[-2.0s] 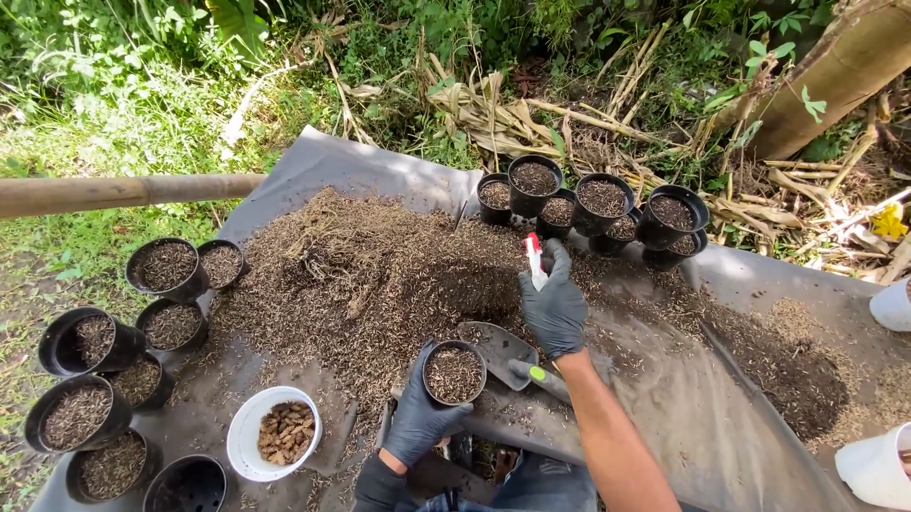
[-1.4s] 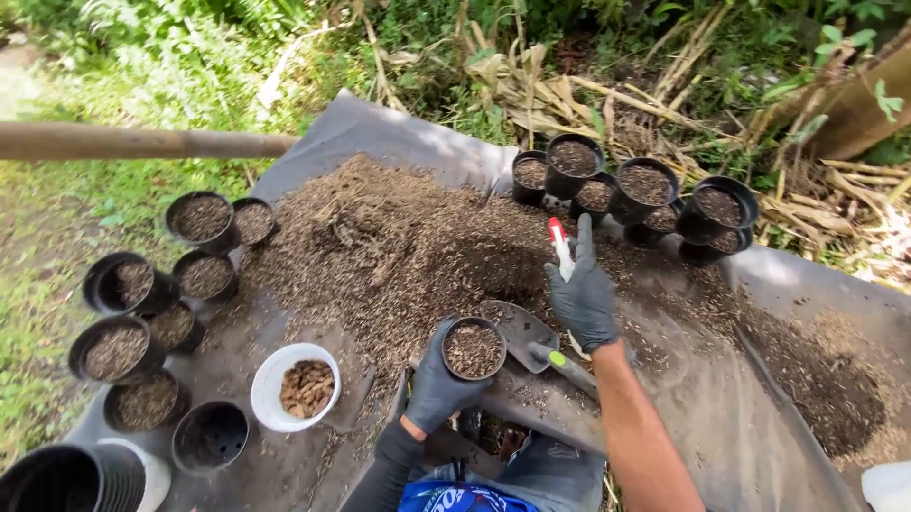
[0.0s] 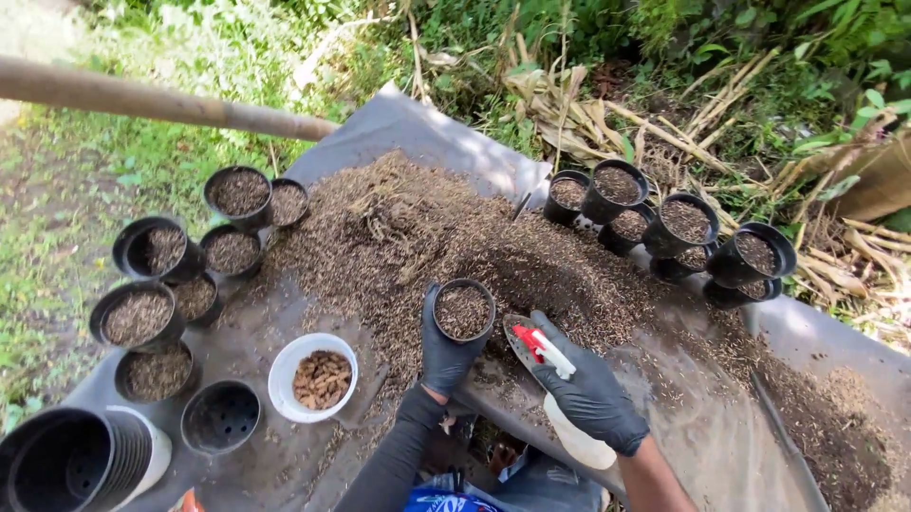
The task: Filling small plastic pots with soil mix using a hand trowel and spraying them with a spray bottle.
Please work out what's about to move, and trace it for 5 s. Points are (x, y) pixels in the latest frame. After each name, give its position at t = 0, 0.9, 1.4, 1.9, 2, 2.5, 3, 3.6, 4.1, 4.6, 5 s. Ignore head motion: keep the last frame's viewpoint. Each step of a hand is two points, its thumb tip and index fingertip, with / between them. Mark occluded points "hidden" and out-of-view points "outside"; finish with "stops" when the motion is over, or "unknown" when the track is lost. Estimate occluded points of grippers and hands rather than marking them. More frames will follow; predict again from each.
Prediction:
white spray bottle with red trigger: (568, 400) (542, 368) (546, 364) (577, 382) (585, 386) (665, 425) (728, 462) (736, 475) (739, 471) (780, 462) (697, 402)
right hand: (531, 364)/(535, 314) (511, 351)/(527, 297) (513, 349)/(534, 293) (546, 353)/(563, 296) (561, 352)/(578, 299) (655, 387)/(703, 341) (748, 412)/(797, 397) (787, 433)/(843, 436) (773, 426)/(823, 418) (805, 439)/(856, 429) (684, 389)/(706, 344)

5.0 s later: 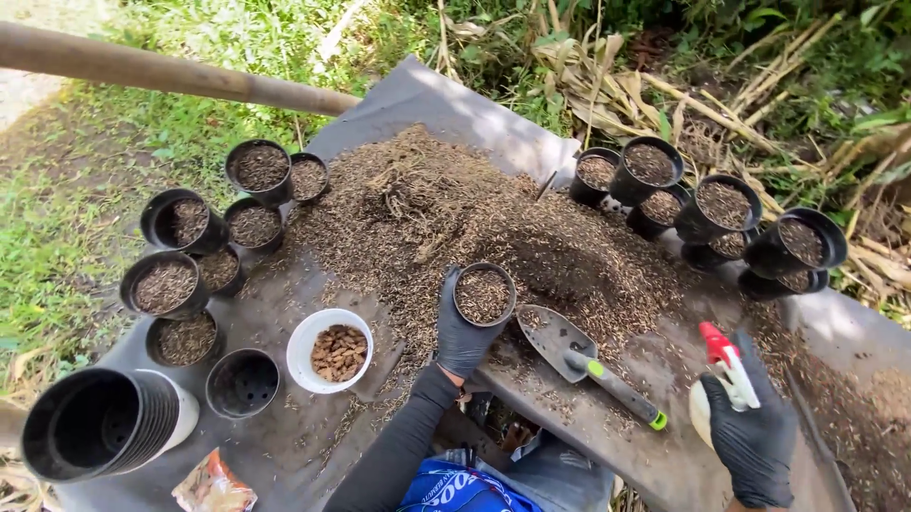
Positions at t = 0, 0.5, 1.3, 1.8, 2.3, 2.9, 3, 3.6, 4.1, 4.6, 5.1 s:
small black pot of soil: (483, 296) (480, 295) (482, 295) (481, 293) (523, 298) (558, 305) (563, 305) (657, 348) (791, 311) (830, 206) (816, 200)
white spray bottle with red trigger: (722, 395) (633, 347) (601, 340) (806, 461) (809, 463) (822, 475) stops
left hand: (508, 312)/(459, 271) (505, 314)/(456, 268) (505, 311)/(454, 266) (503, 309)/(457, 267) (541, 321)/(503, 269) (571, 330)/(534, 263) (576, 333)/(541, 265) (656, 381)/(634, 294) (723, 319)/(751, 250) (766, 211)/(797, 156) (756, 202)/(776, 154)
right hand: (709, 380)/(737, 335) (615, 330)/(627, 277) (578, 325)/(588, 274) (866, 434)/(900, 419) (785, 458)/(844, 477) (760, 471)/(836, 495) (760, 479)/(838, 500) (658, 406)/(684, 361) (741, 337)/(793, 306) (803, 227)/(841, 207) (802, 226)/(857, 197)

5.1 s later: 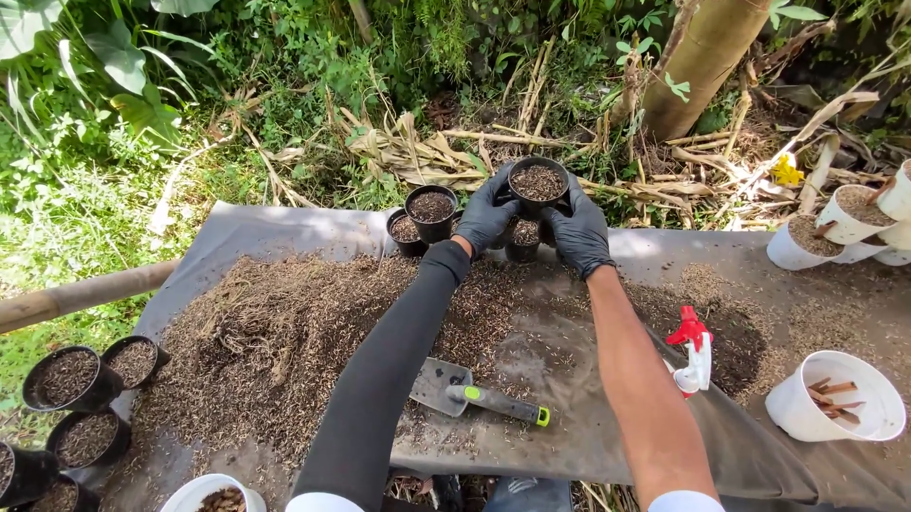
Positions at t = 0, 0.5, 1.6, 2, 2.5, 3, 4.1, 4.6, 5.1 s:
hand trowel with grey and green handle: (463, 393) (463, 393) (463, 393) (463, 393) (463, 393) (463, 393) (442, 418) (448, 372) (439, 396)
left hand: (519, 202)/(511, 164) (516, 201)/(506, 165) (518, 203)/(512, 170) (517, 204)/(511, 171) (501, 206)/(495, 167) (409, 294)/(401, 268) (318, 419)/(308, 394) stops
right hand: (536, 209)/(559, 173) (535, 207)/(561, 172) (540, 206)/(563, 171) (540, 208)/(562, 172) (550, 210)/(571, 173) (529, 300)/(537, 274) (462, 423)/(458, 415) (480, 383)/(470, 366) (463, 399)/(458, 391)

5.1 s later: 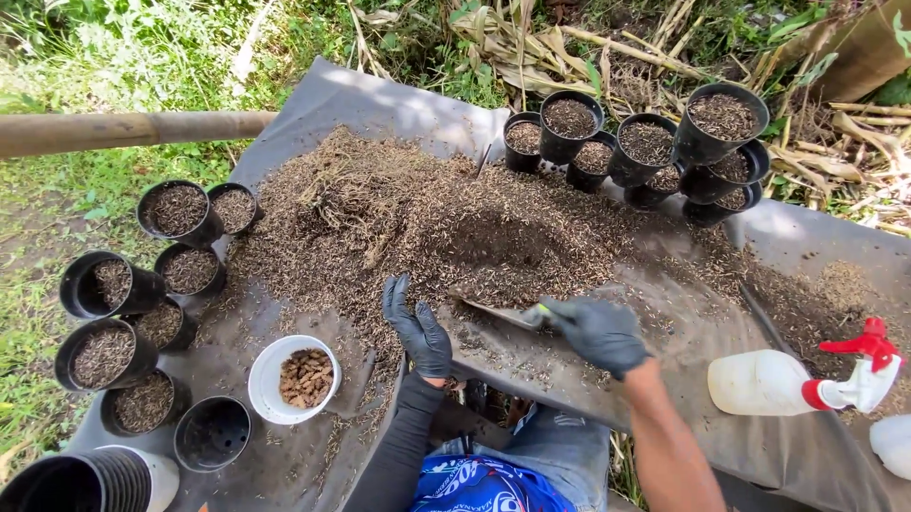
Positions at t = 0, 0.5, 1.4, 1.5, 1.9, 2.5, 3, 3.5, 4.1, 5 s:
hand trowel with grey and green handle: (527, 314) (548, 274) (501, 273) (523, 262) (577, 251) (559, 270) (522, 241) (560, 258) (560, 362) (543, 272)
left hand: (418, 301)/(403, 275) (411, 304)/(397, 279) (411, 298)/(388, 276) (420, 296)/(395, 273) (448, 292)/(426, 267) (454, 294)/(436, 266) (456, 294)/(432, 266) (449, 294)/(426, 267) (406, 311)/(392, 280) (409, 308)/(396, 279)
right hand: (552, 323)/(545, 314) (573, 294)/(565, 278) (524, 288)/(518, 273) (544, 284)/(538, 268) (576, 283)/(587, 267) (574, 288)/(570, 288) (525, 257)/(529, 269) (557, 280)/(564, 280) (601, 359)/(571, 360) (581, 296)/(568, 275)

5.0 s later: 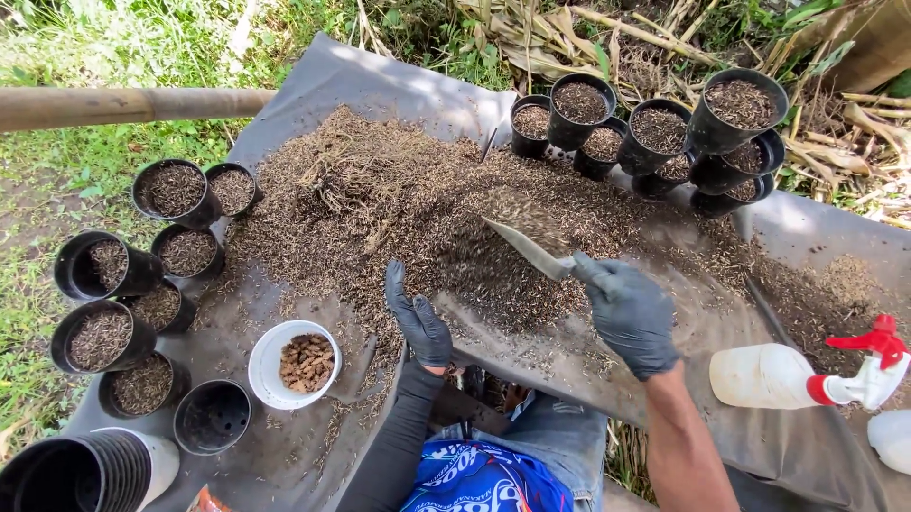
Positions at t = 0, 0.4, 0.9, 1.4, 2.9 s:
hand trowel with grey and green handle: (551, 263) (586, 347) (552, 264) (555, 347) (565, 294)
right hand: (589, 288)/(576, 267) (624, 342)/(606, 340) (589, 289)/(577, 271) (599, 350)/(578, 335) (604, 304)/(590, 287)

